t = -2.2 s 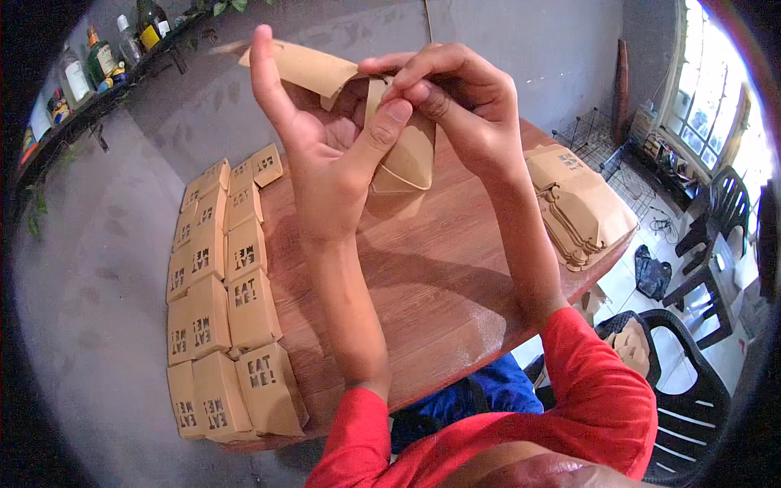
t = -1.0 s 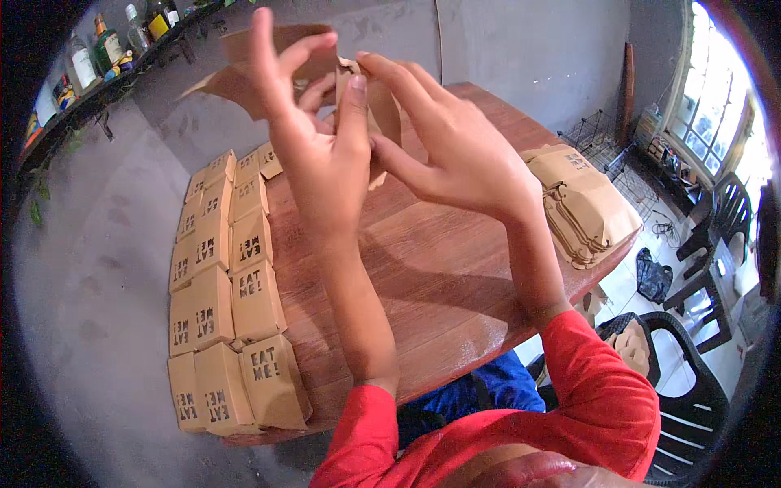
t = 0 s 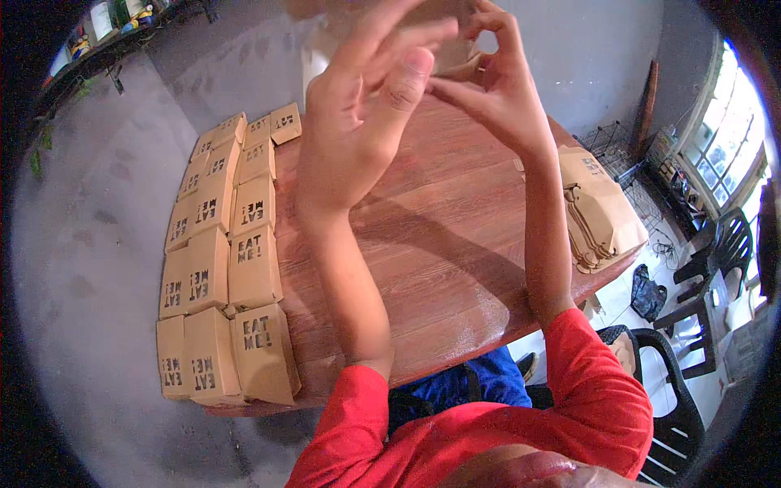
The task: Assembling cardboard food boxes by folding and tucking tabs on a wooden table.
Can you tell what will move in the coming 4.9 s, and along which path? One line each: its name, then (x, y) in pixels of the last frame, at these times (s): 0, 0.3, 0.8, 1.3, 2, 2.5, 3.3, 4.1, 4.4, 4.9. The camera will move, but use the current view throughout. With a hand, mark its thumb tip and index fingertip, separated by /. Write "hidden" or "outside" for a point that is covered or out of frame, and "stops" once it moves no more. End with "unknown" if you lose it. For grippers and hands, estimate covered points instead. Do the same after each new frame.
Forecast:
partly folded brown cardboard food box: (390, 30) (424, 28) (414, 26) (413, 121) (451, 117) (444, 124) (432, 108) (425, 105) (425, 96) (397, 112)
left hand: (429, 58)/outside (331, 51)/(335, 25) (412, 59)/(404, 61) (390, 36)/(422, 48) (428, 60)/(440, 59) (425, 59)/(383, 29) (425, 61)/(376, 37) (418, 59)/(365, 35) (423, 59)/(375, 28) (366, 48)/(323, 36)
right hand: (427, 85)/(457, 12) (469, 54)/(511, 14) (459, 41)/outside (415, 72)/(409, 31) (452, 58)/(449, 40) (454, 56)/(452, 38) (464, 79)/(453, 65) (439, 71)/(457, 64) (438, 71)/(455, 64) (398, 119)/(385, 84)

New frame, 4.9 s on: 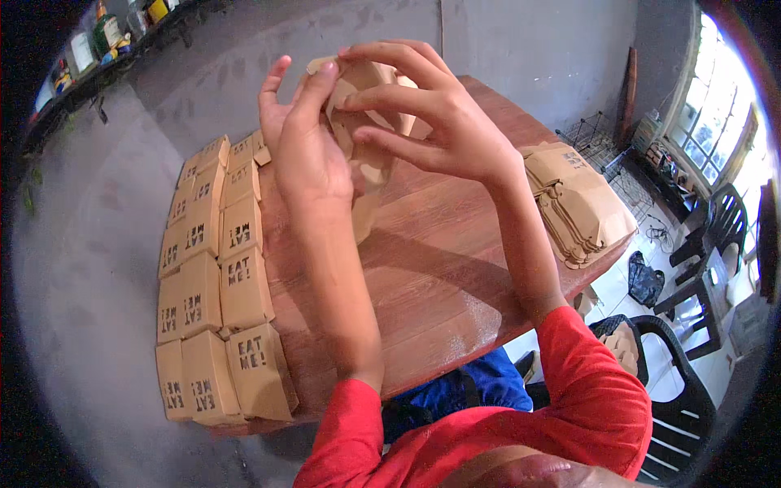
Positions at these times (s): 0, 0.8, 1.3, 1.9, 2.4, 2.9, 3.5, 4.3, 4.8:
partly folded brown cardboard food box: (366, 128) (340, 132) (344, 133) (382, 133) (404, 139) (404, 138) (408, 149) (385, 117) (411, 164)
left hand: (332, 68)/(292, 59) (296, 77)/(295, 73) (331, 105)/(280, 61) (354, 102)/(309, 48) (385, 117)/(335, 40) (386, 103)/(332, 49) (403, 114)/(342, 58) (378, 66)/(276, 13) (365, 67)/(268, 30)
right hand: (366, 136)/(351, 102) (358, 172)/(348, 158) (376, 150)/(363, 140) (413, 128)/(403, 109) (440, 133)/(430, 120) (441, 136)/(430, 123) (442, 137)/(431, 125) (372, 160)/(365, 41) (412, 89)/(386, 60)

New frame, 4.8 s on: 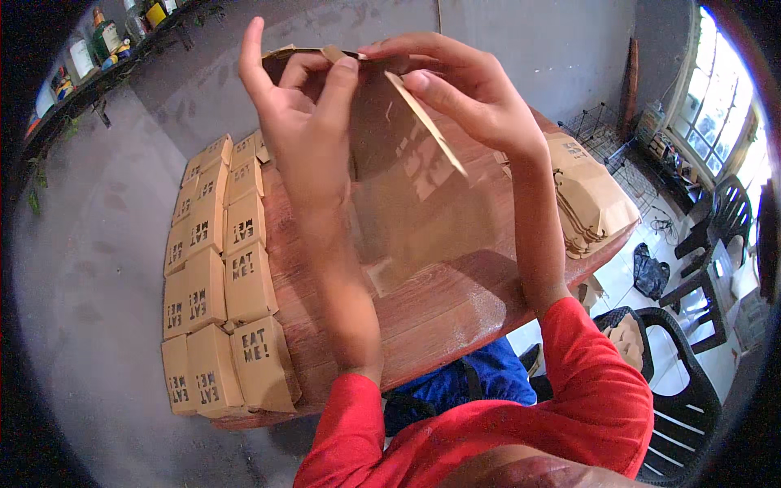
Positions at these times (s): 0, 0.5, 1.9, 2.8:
partly folded brown cardboard food box: (403, 152) (373, 112) (376, 128) (394, 97)
left hand: (355, 62)/(262, 31) (369, 60)/(293, 28) (373, 65)/(301, 8) (310, 84)/(271, 42)
right hand: (399, 81)/(375, 54) (392, 91)/(388, 65) (428, 79)/(403, 70) (492, 35)/(416, 17)

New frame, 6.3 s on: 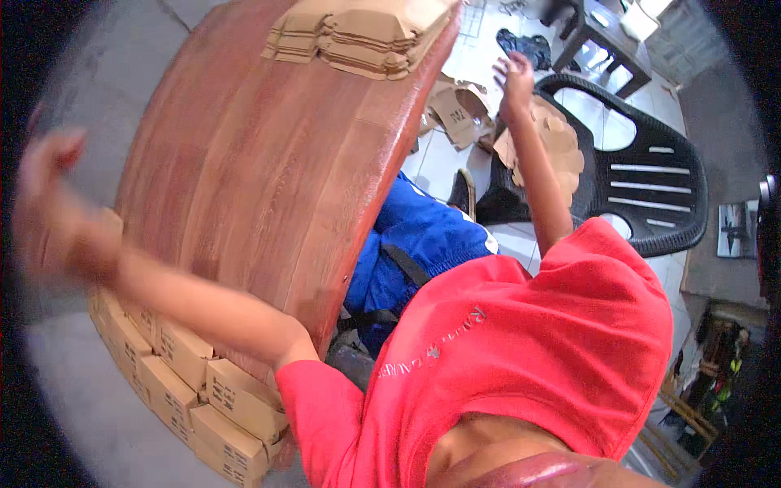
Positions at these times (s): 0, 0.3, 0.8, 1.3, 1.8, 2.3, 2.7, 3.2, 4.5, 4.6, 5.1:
right hand: (504, 63)/(505, 56) outside (366, 26)/(386, 3) (341, 24)/(373, 10) (337, 28)/(370, 15) (336, 28)/(369, 13) (352, 12)/outside outside outside outside (284, 24)/(287, 11)

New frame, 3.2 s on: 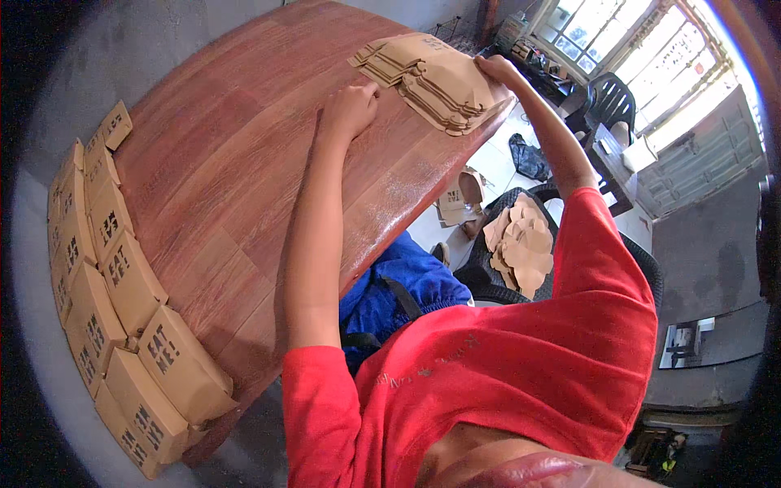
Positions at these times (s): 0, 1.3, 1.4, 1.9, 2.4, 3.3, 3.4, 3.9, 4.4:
flat brown cardboard box blank: (444, 67) (444, 67) (444, 67) (444, 67) (444, 67) (419, 66) (420, 63) stops
right hand: (472, 57)/(486, 70) (427, 36)/(441, 45) (430, 34)/(443, 44) (369, 47)/(373, 38) (359, 53)/(363, 46) (348, 42)/(354, 44) (356, 26)/(363, 33) (357, 24)/(367, 27) (360, 19)/(365, 20)

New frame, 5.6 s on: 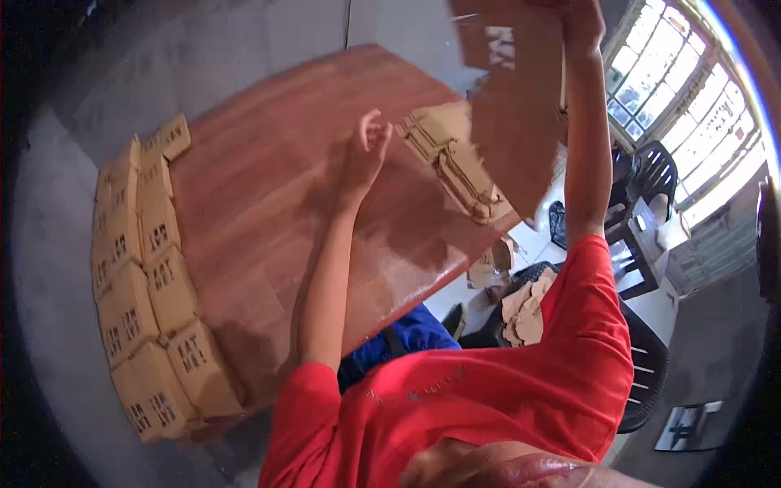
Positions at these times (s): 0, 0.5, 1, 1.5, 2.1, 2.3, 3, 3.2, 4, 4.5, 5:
flat brown cardboard box blank: (515, 104) (166, 147) (239, 5) (197, 45) (323, 16) (382, 2) (409, 38) (401, 27) (306, 47) (301, 57) (290, 63)
left hand: (366, 146)/(355, 131) (216, 92)/(202, 84) (362, 129)/(323, 39) (295, 106)/(318, 39) (420, 338)/(409, 308) (355, 409)/(362, 397) (284, 377)/(291, 370) (286, 373)/(293, 365) (311, 393)/(315, 383) (324, 411)/(326, 400) (330, 434)/(332, 421)
right hand: (511, 36)/(486, 51) outside (346, 23)/(343, 13) (349, 24)/outside outside (440, 11)/(440, 3) outside outside (372, 9)/(369, 7) (371, 10)/(368, 4) (365, 6)/outside

